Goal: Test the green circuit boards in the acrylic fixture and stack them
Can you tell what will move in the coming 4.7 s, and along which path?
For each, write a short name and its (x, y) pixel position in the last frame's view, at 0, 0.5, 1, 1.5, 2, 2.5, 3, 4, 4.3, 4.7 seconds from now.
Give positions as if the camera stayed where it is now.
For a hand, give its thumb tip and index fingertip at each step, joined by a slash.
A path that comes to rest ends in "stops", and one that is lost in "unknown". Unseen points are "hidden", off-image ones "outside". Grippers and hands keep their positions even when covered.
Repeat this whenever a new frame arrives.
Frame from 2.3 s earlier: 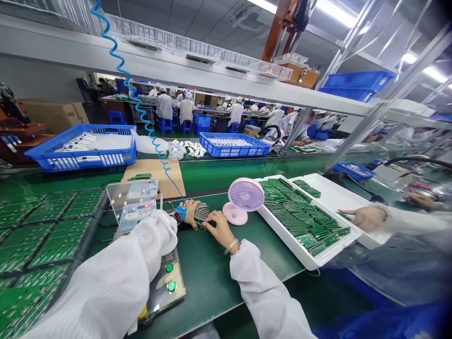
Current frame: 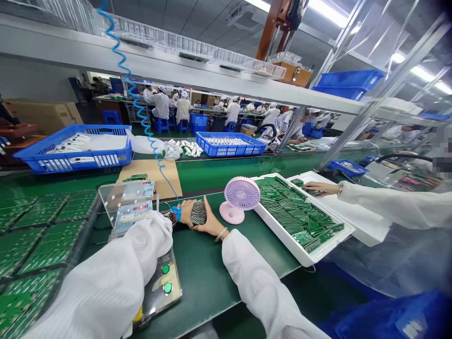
green circuit board: (10, 315) (10, 315) (10, 315) (10, 315) (10, 315) (10, 315) (10, 315) hidden hidden (24, 310)
green circuit board: (14, 304) (14, 304) (14, 304) (14, 304) (14, 304) (14, 304) (14, 304) hidden hidden (28, 295)

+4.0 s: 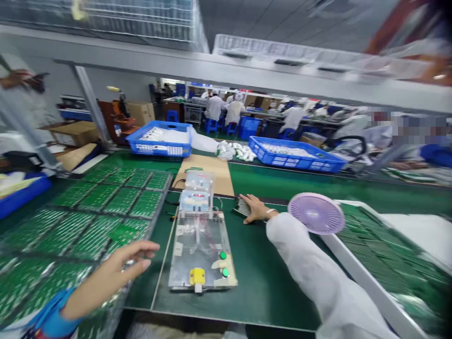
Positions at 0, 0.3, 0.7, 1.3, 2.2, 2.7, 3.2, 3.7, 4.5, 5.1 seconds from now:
green circuit board: hidden hidden (127, 240) (155, 236) (190, 234) (193, 237) (197, 232) (194, 229) (197, 230) (193, 230)
green circuit board: hidden hidden (130, 231) (156, 234) (196, 228) (208, 214) (209, 212) (204, 210) (216, 209) (393, 296)
left hand: (148, 259)/(157, 249) (96, 234)/(101, 228) (115, 242)/(125, 225) (142, 237)/(150, 234) (183, 235)/(188, 214) (184, 239)/(186, 228) (189, 233)/(189, 226) (185, 231)/(191, 232) (191, 231)/(192, 224) (186, 228)/(191, 226)
right hand: (244, 225)/(241, 195) (243, 223)/(240, 197) (241, 227)/(239, 200) (225, 218)/(223, 202) (203, 231)/(200, 224) (213, 221)/(212, 215) (215, 220)/(213, 215) (214, 220)/(213, 215) (226, 220)/(222, 213) (410, 301)/(407, 306)

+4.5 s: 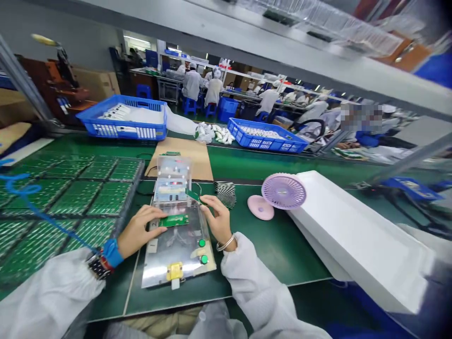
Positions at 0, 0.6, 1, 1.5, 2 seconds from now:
green circuit board: (194, 197) (336, 251) hidden hidden hidden
empty white foam tray: (357, 235) (357, 235) (419, 233) (432, 242) (431, 234)
right hand: (204, 209)/(200, 203) (347, 253)/(344, 257) (357, 249)/(352, 252) (362, 248)/(356, 251) (349, 240)/(340, 242)

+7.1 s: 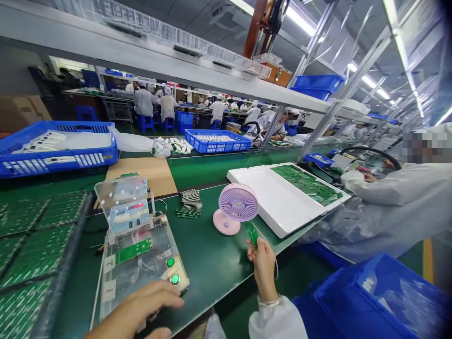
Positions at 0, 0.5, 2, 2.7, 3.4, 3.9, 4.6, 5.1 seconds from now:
green circuit board: (252, 234) (195, 235) (136, 264) (138, 273) stops
clear acrylic fixture lid: (124, 201) (124, 201) (124, 201) (124, 201) (124, 201) (124, 201) (122, 220) (126, 234)
right hand: (256, 236)/(254, 241) (199, 231)/(198, 230) (151, 255)/(145, 259) (151, 273)/(146, 278) (155, 273)/(148, 258) (156, 256)/(150, 247) (133, 211)/(129, 207) (139, 230)/(130, 227)

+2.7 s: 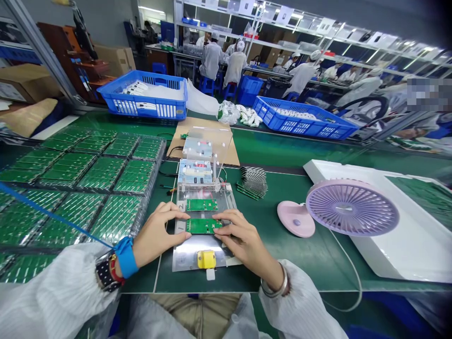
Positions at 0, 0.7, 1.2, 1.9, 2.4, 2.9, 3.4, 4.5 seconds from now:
clear acrylic fixture lid: (206, 156) (206, 156) (206, 156) (204, 173) (208, 189) (209, 187) (209, 187) (203, 216)
left hand: (189, 232)/(191, 221) (189, 234)/(191, 221) (189, 234)/(190, 221) (175, 207)/(176, 208) (192, 210)/(190, 198) (192, 210)/(190, 199) (192, 209)/(190, 199) (179, 197)/(182, 191)
right hand: (218, 234)/(214, 236) (221, 235)/(217, 219) (229, 222)/(225, 210) (231, 168)/(225, 161) (231, 190)/(225, 184) (232, 190)/(227, 184) (231, 189)/(226, 184) (223, 254)/(215, 246)

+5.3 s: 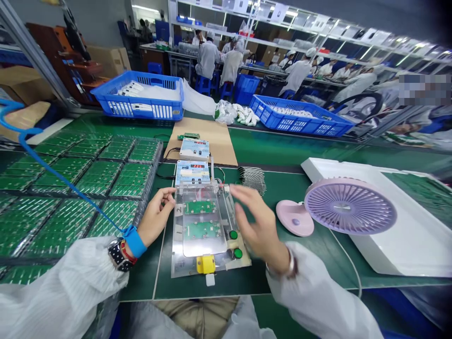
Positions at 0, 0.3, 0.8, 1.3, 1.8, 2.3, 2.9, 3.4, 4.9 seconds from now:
left hand: (175, 199)/(177, 191) (174, 198)/(177, 192) (174, 198)/(177, 192) (174, 198)/(177, 192) (174, 198)/(177, 193) (175, 198)/(178, 193) (175, 197)/(177, 193) (174, 196)/(176, 192) (196, 183)/(195, 152)
right hand: (239, 207)/(228, 192) (202, 180)/(205, 153) (199, 186)/(200, 152) (198, 178)/(202, 150) (263, 219)/(263, 214) (284, 225)/(282, 217) (301, 217)/(311, 218) (309, 201)/(314, 198) (310, 202)/(306, 197)

